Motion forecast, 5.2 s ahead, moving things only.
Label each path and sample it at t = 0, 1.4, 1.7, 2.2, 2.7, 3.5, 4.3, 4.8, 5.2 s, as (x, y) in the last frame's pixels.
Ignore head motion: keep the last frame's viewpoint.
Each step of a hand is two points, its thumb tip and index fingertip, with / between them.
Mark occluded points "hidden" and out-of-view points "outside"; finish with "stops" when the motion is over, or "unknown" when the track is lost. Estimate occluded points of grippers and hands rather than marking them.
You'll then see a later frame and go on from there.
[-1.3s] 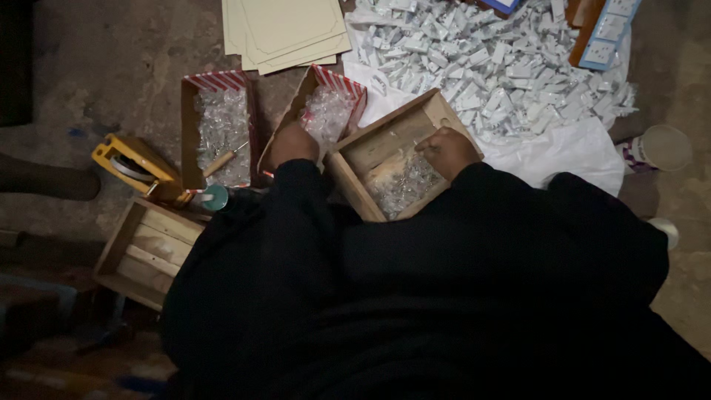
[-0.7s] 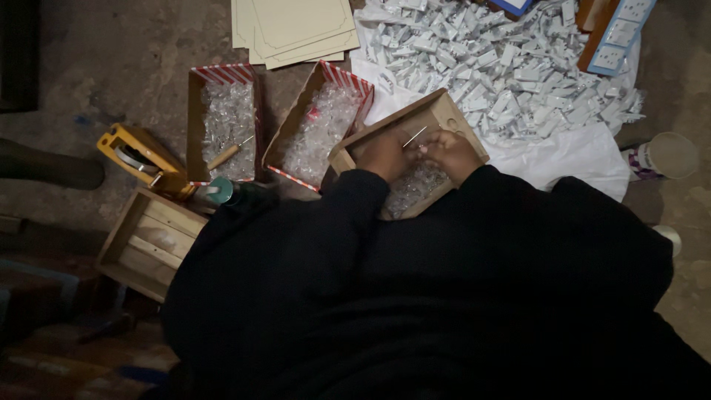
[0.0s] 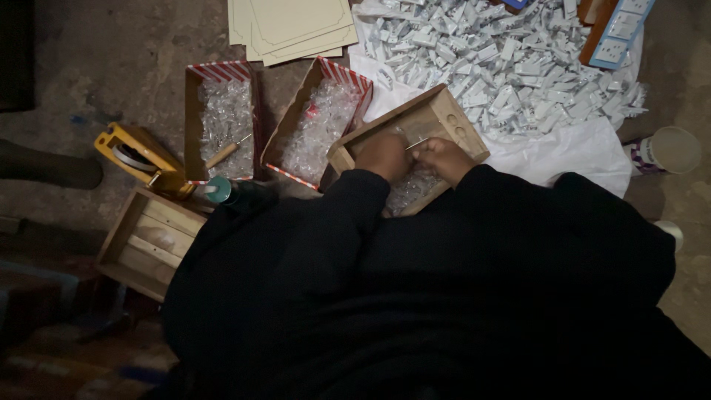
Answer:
thin metal hand tool: (414, 146) (412, 134) (412, 136) (400, 120) (405, 131) (412, 150) stops
left hand: (413, 156)/(404, 151) (408, 148)/(409, 145) (410, 149)/(403, 146) (399, 138)/(390, 131) (329, 120)/(321, 115) (419, 167)/(411, 161) (418, 163)/(415, 162) (422, 165)/(417, 167) (418, 162)/(414, 164)
right hand: (417, 153)/(416, 157) (425, 141)/(423, 144) (420, 145)/(420, 144) (431, 144)/(423, 137) (412, 172)/(405, 156) (431, 147)/(435, 137) (428, 165)/(424, 150) (423, 165)/(424, 149) (427, 152)/(425, 156)

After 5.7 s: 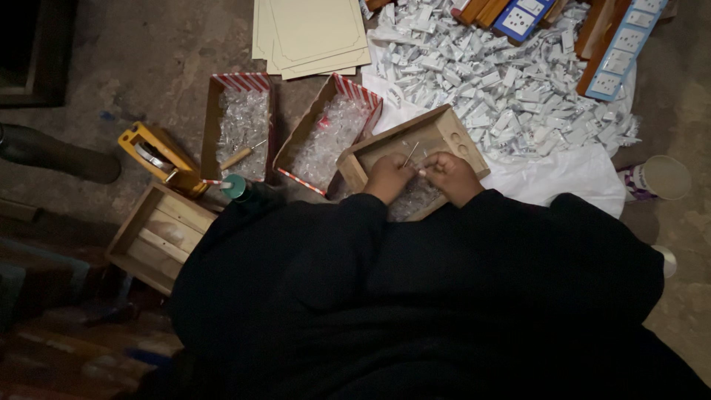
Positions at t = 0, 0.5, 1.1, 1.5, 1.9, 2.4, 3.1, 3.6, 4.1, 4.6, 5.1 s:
thin metal hand tool: (409, 156) (416, 163) (419, 173) (412, 174) (410, 162) (408, 148) (405, 162) (415, 166) (407, 154) stops
left hand: (414, 168)/(413, 171) (419, 173)/(411, 164) (415, 175)/(415, 171) (415, 175)/(409, 170) (409, 169)/(404, 163) (402, 162)/(402, 159) (406, 170)/(398, 172) (419, 176)/(419, 184) (407, 163)/(402, 163) stops
right hand: (424, 173)/(420, 170) (433, 167)/(432, 170) (428, 164)/(429, 164) (414, 167)/(416, 163) (408, 166)/(412, 169) (410, 178)/(408, 174) (412, 178)/(408, 172) (421, 171)/(418, 172) (415, 154)/(417, 153) (413, 159)/(410, 156) (416, 158)/(411, 155)

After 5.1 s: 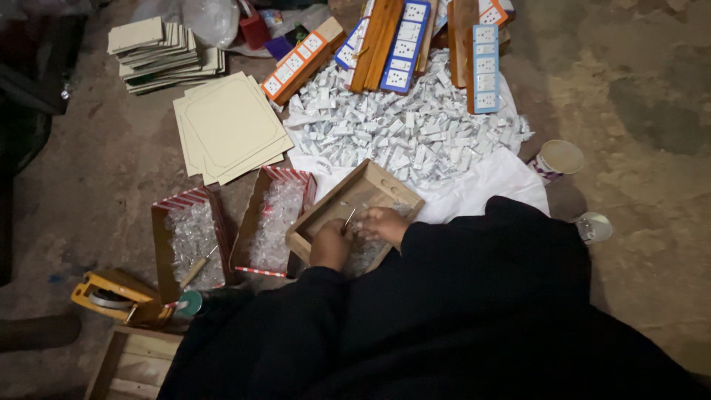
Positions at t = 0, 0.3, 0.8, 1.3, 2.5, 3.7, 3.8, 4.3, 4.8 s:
left hand: (350, 229)/(346, 229) (353, 233)/(347, 236) (357, 234)/(348, 236) (354, 238)/(348, 238) (361, 237)/(356, 235) (362, 235)/(356, 235) (363, 236)/(356, 237) (346, 227)/(336, 226) (260, 245)/(255, 242)
right hand: (359, 224)/(355, 222) (359, 230)/(357, 232) (359, 230)/(358, 232) (362, 233)/(362, 233) (366, 232)/(364, 232) (367, 231)/(364, 231) (366, 232)/(363, 232) (377, 224)/(371, 220) (374, 230)/(371, 225)

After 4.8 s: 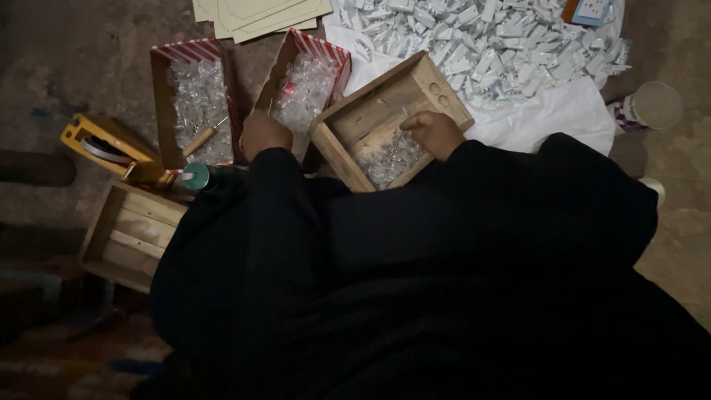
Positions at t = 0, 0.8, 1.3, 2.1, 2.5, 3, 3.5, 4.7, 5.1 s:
thin metal hand tool: (373, 114) (369, 116) (389, 119) (386, 114) (375, 115) (374, 106) (383, 110) (393, 112) (400, 121)
left hand: (273, 125)/(267, 119) (379, 126)/(370, 113) (392, 127)/(390, 124) (391, 125)/(389, 131) (387, 119)/(388, 121) (381, 115)/(380, 120) (392, 128)/(384, 114) (390, 127)/(384, 126) (388, 134)/(391, 126)
right hand: (409, 135)/(405, 128) (404, 135)/(406, 131) (405, 127)/(401, 115) (405, 129)/(402, 133) (406, 116)/(405, 122) (409, 114)/(403, 118) (405, 129)/(403, 126) (405, 131)/(402, 132) (420, 104)/(413, 110)

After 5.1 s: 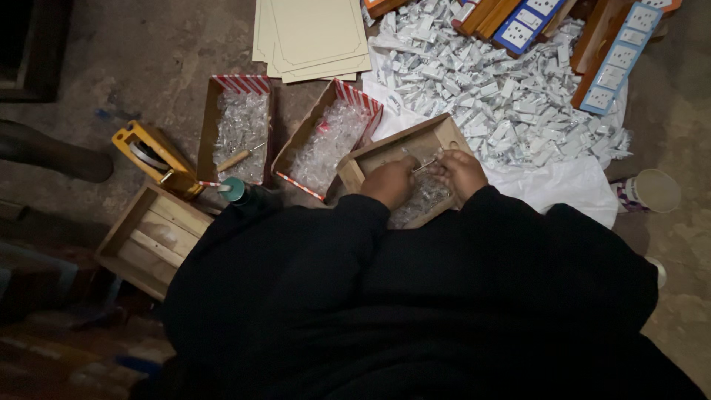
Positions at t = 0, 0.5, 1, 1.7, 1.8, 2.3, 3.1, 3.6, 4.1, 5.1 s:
thin metal hand tool: (423, 166) (422, 171) hidden hidden hidden (412, 165) (428, 175) (404, 166) (406, 168) (412, 161)
left hand: (411, 175)/(414, 169) (411, 178)/(412, 177) (418, 171)/(411, 168) (411, 170)/(405, 167) (409, 169)/(405, 165) (414, 174)/(410, 169) (427, 187)/(429, 185) (403, 178)/(398, 178) (407, 177)/(401, 173) (410, 175)/(409, 174)
right hand: (441, 155)/(435, 159) (430, 168)/(427, 166) (423, 162)/(424, 153) (419, 172)/(421, 176) (416, 176)/(417, 181) (419, 181)/(415, 183) (423, 187)/(418, 180) (419, 182)/(419, 183) (427, 173)/(427, 175) (422, 178)/(422, 177)

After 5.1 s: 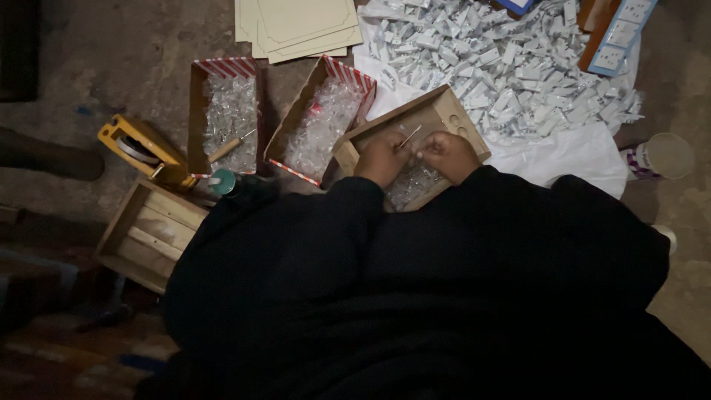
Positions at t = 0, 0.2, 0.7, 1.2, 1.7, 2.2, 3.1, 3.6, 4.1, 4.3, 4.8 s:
thin metal hand tool: (409, 137) (404, 133) (403, 131) (402, 130) (401, 129) (409, 136) (318, 102) (363, 120) (410, 139) (409, 138) (401, 128)
left hand: (408, 151)/(407, 151) (409, 149)/(406, 138) (369, 131)/(362, 127) (343, 123)/(333, 111) (401, 143)/(397, 136) (413, 151)/(408, 148) (321, 119)/(315, 115) (362, 121)/(352, 122) (408, 162)/(406, 151) (408, 154)/(407, 143) (410, 143)/(407, 144)
right hand: (420, 154)/(420, 153) (416, 161)/(417, 157) (420, 156)/(416, 146) (437, 158)/(432, 147) (427, 163)/(426, 156) (423, 158)/(418, 141) (453, 138)/(452, 128) (445, 164)/(448, 162) (424, 150)/(422, 148) (423, 151)/(421, 152) (420, 153)/(419, 143)

